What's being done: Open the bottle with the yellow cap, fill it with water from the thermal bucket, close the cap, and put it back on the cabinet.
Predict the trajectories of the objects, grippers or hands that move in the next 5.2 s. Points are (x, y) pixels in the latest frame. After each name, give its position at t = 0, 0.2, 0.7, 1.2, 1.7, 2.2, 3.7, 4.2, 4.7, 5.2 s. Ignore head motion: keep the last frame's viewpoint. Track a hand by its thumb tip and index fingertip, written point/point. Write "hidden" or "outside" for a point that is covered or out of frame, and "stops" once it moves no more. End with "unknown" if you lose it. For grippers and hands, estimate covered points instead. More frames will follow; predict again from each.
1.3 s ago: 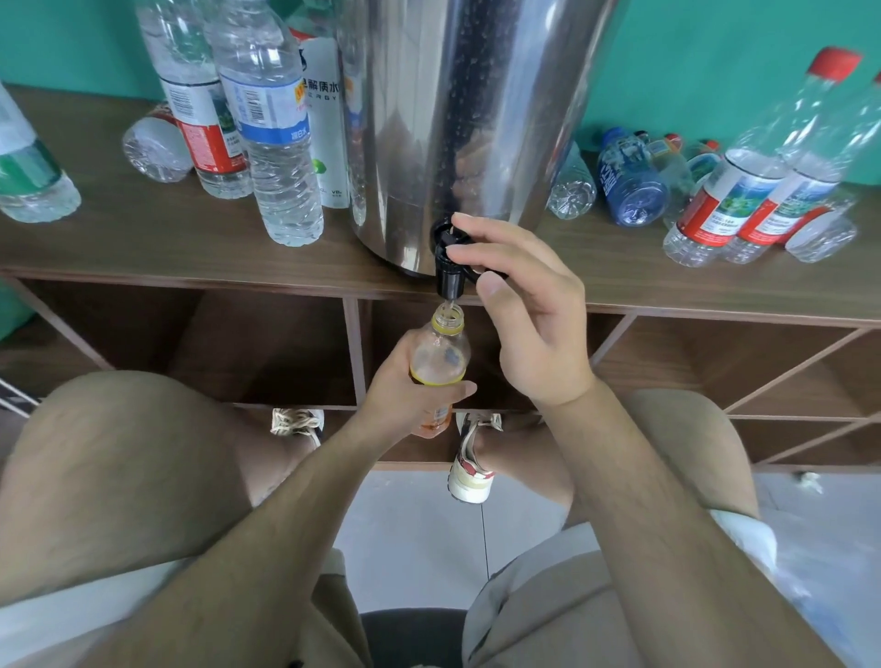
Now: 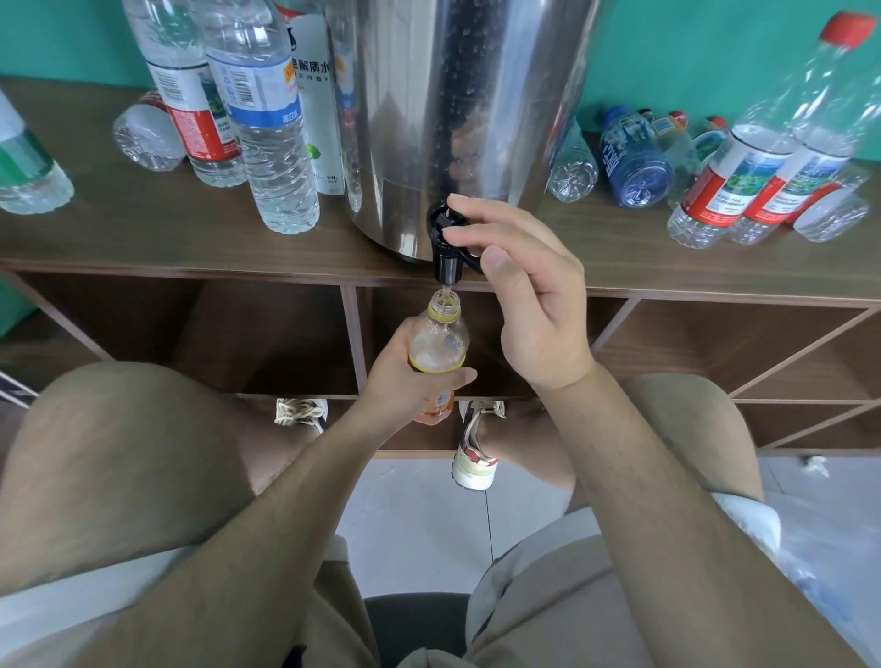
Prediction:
right hand: (492, 242)/(454, 236) (492, 242)/(454, 236) (492, 243)/(454, 234) (492, 244)/(454, 235) (491, 243)/(453, 236) (481, 256)/(449, 237) (481, 266)/(449, 237) (480, 262)/(448, 235) (480, 263)/(448, 235) (477, 238)/(451, 219)

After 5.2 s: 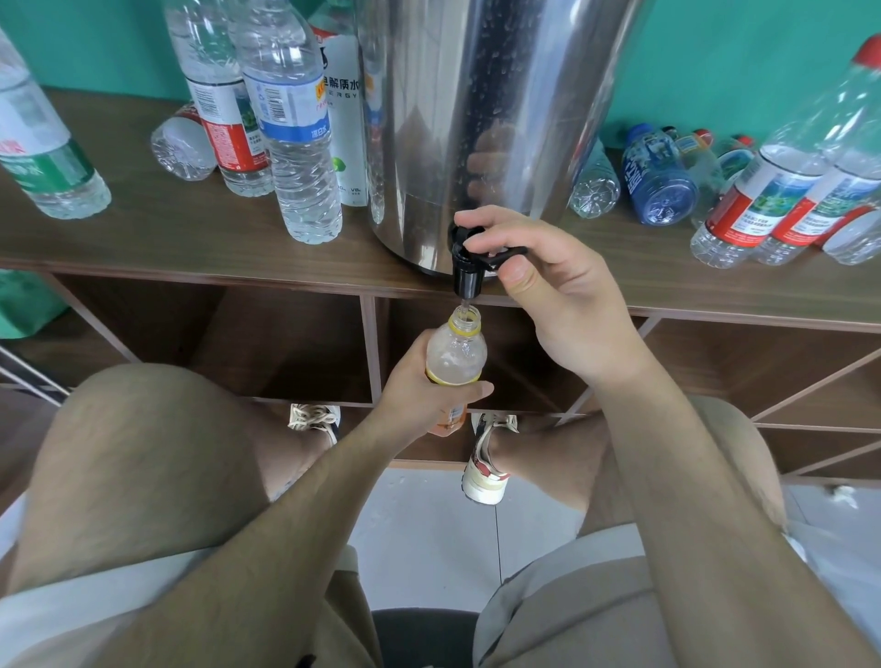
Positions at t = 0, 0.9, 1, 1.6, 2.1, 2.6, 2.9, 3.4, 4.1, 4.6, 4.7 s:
orange-label juice bottle: (454, 369) (453, 368) (452, 368) (452, 375) (453, 374) (472, 385) (471, 393) (466, 401) (347, 333) (102, 179) (63, 142)
yellow bottle cap: hidden (564, 274) (560, 276) (493, 320) (494, 325) (529, 334) (531, 356) (536, 349) (289, 185) outside outside
black tap lever: (497, 253) (470, 217) stops
left hand: (490, 384)/(457, 334) (488, 382)/(456, 334) (489, 384)/(457, 334) (486, 396)/(464, 348) (480, 399)/(466, 350) (498, 421)/(494, 360) (496, 428)/(493, 373) (493, 438)/(500, 377) (399, 373)/(388, 279) (170, 187)/(107, 123) (169, 158)/(89, 86)
right hand: (499, 254)/(473, 235) (547, 277)/(575, 246) (547, 282)/(563, 260) (488, 338)/(486, 306) (501, 340)/(482, 314) (510, 339)/(515, 318) (520, 324)/(567, 357) (522, 355)/(562, 358) (364, 135)/(469, 240) outside/(145, 19) outside

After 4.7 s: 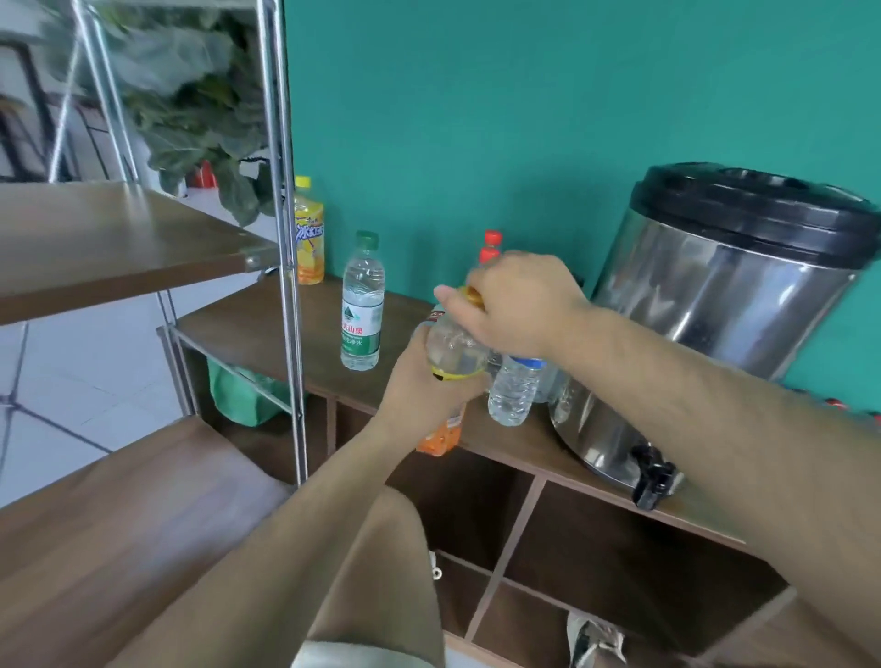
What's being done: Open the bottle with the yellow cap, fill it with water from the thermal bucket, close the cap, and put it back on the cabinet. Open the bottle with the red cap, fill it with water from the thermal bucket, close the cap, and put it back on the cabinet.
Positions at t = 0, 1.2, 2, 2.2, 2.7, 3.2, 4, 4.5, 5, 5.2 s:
orange-label juice bottle: (453, 368) (458, 354) (459, 352) (468, 344) stops
clear red-label water bottle: (435, 317) (435, 317) (422, 341) (394, 358) (497, 346) (563, 336) (611, 521) (605, 582) (590, 570) (593, 570)
red bottle cap: hidden hidden (443, 309) (417, 302) (598, 267) (729, 353) (810, 475) (713, 512) hidden hidden
black tap lever: (652, 461) (652, 461) (652, 461) (652, 461) (652, 461) (652, 461) (652, 461) (652, 461) (652, 461) (664, 448)
left hand: (490, 380)/(462, 338) (439, 340)/(426, 328) (425, 367)/(402, 342) (400, 395)/(365, 366) (462, 415)/(431, 355) (584, 379)/(599, 278) (652, 573)/(648, 518) (637, 625)/(620, 548) (614, 607)/(596, 541) (619, 608)/(601, 544)
right hand: (438, 285)/(494, 311) (472, 332)/(450, 303) (468, 333)/(446, 297) (441, 328)/(438, 274) (590, 201)/(613, 253) (744, 311)/(741, 371) (801, 494)/(785, 460) (695, 512)/(717, 510) (689, 465)/(692, 426) (652, 466)/(642, 434)

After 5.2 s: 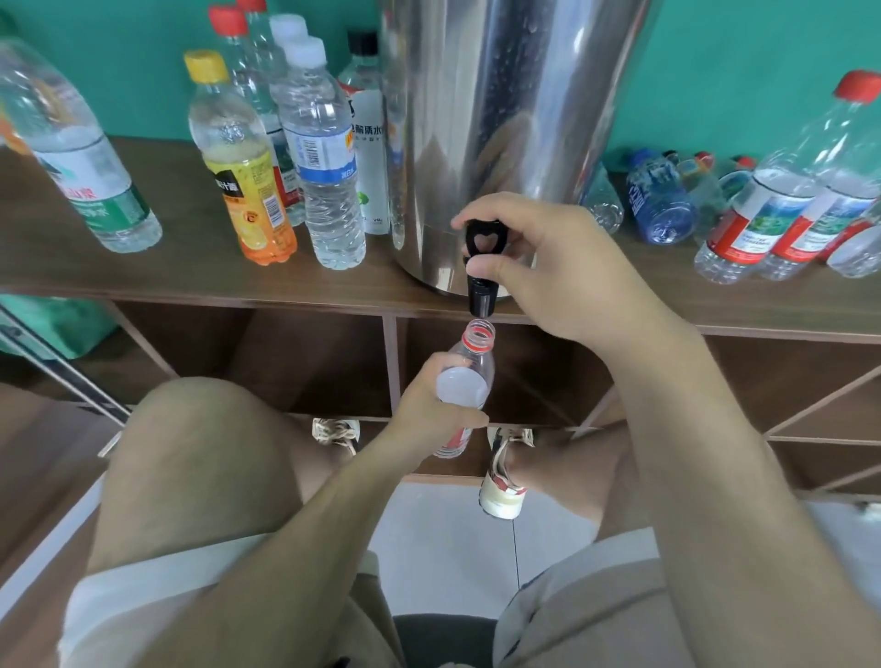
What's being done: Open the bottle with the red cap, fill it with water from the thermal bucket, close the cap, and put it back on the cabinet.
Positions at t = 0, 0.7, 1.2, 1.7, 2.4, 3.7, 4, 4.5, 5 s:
black tap lever: (486, 238) (488, 274) (507, 284) (500, 289) stops
right hand: (477, 266)/(459, 229) (467, 313)/(472, 283) (524, 303)/(505, 282) (515, 321)/(497, 283) (526, 317)/(495, 283) stops

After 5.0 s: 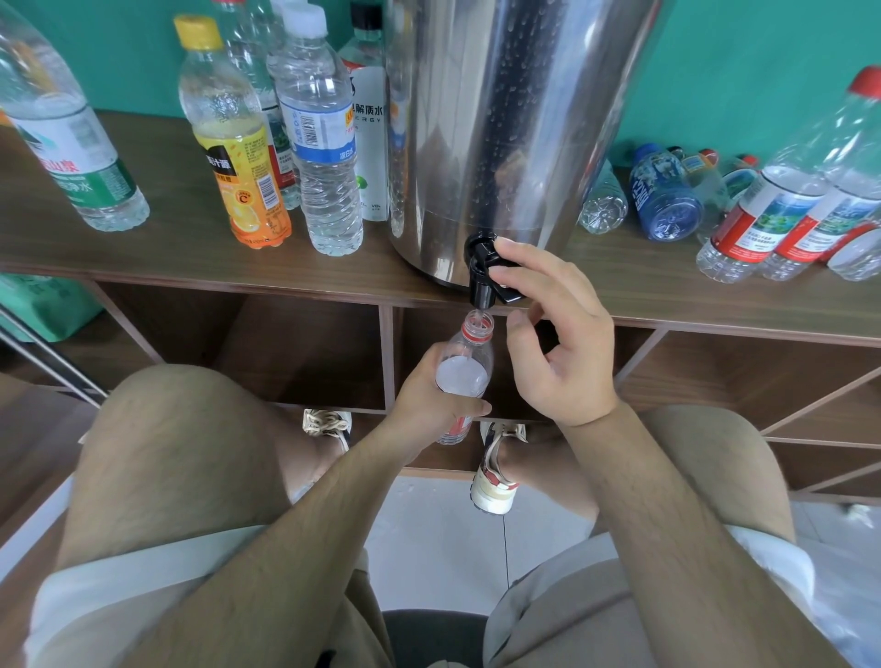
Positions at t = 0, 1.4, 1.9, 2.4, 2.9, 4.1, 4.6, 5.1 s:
right hand: (527, 313)/(497, 272) (527, 308)/(498, 271) (530, 310)/(498, 273) (536, 311)/(502, 270) (539, 307)/(503, 268) (522, 287)/(498, 265) stops

